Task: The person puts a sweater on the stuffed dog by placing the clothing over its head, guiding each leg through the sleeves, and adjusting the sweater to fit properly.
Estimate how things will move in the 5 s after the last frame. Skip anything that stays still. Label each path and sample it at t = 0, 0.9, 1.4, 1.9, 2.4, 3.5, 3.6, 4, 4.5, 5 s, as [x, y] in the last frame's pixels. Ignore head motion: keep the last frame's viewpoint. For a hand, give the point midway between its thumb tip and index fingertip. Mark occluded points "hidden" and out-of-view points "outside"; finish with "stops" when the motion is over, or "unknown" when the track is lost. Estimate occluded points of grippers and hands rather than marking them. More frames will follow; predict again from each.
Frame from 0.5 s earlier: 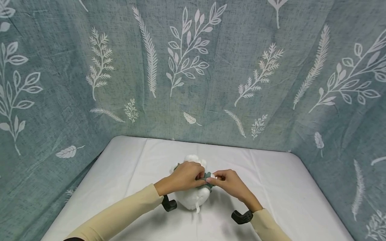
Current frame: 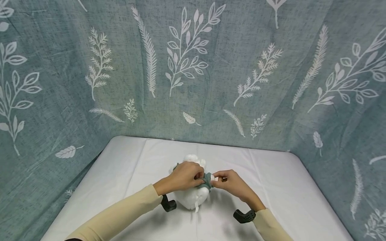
small green sweater: [206, 180] [201, 178] [201, 180] [200, 180] [201, 180] [201, 176] [201, 176] [197, 173] stops
left hand: [206, 179] [203, 178] [202, 175] [200, 174] [200, 173] [196, 169] [196, 170] [193, 172] [194, 173] [199, 176]
right hand: [214, 178] [214, 175] [216, 179] [217, 179] [217, 180] [217, 175] [213, 176] [202, 179] [198, 178] [204, 178]

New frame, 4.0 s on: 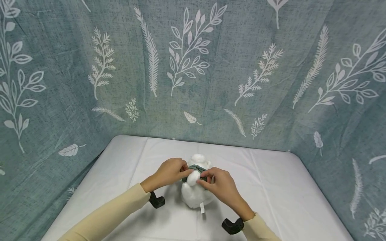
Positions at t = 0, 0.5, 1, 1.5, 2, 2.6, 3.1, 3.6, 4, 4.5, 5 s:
small green sweater: [198, 171] [199, 170] [199, 170] [197, 171] [194, 173] [196, 173] [194, 173] [197, 175] [198, 176] [199, 177] [201, 179]
right hand: [203, 178] [199, 177] [205, 177] [205, 169] [204, 175] [206, 176] [199, 174] [210, 177] [204, 172] [212, 176] [207, 173]

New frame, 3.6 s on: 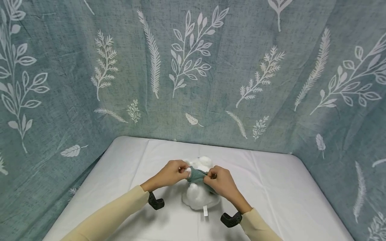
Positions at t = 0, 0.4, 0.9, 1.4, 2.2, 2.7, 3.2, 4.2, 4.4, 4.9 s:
white stuffed dog: [200, 184] [200, 185] [200, 184] [200, 184] [199, 184] [198, 183] [198, 183] [201, 167] [201, 168] [199, 171]
left hand: [191, 172] [195, 174] [193, 170] [197, 173] [194, 170] [192, 169] [191, 172] [199, 167] [198, 167] [197, 172]
right hand: [211, 178] [205, 174] [214, 178] [208, 175] [209, 176] [217, 170] [215, 177] [213, 169] stops

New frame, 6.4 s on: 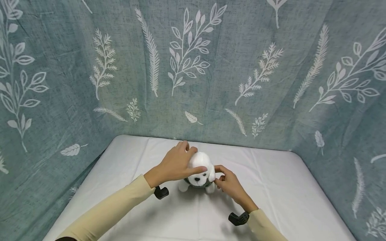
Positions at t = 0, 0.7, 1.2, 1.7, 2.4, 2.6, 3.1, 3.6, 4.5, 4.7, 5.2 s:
small green sweater: [200, 185] [201, 185] [203, 178] [202, 178] [198, 180] [198, 180] stops
left hand: [205, 159] [210, 162] [206, 165] [203, 161] [202, 164] stops
right hand: [215, 172] [215, 173] [216, 173] [215, 171] [211, 171] [215, 175] [221, 180] [211, 169] [216, 179] [217, 186] [213, 189]

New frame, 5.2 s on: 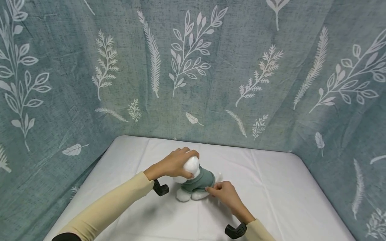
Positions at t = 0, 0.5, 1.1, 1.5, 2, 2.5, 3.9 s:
right hand: [213, 189] [216, 194] [206, 174] [203, 171] [216, 172] [215, 178] [198, 189]

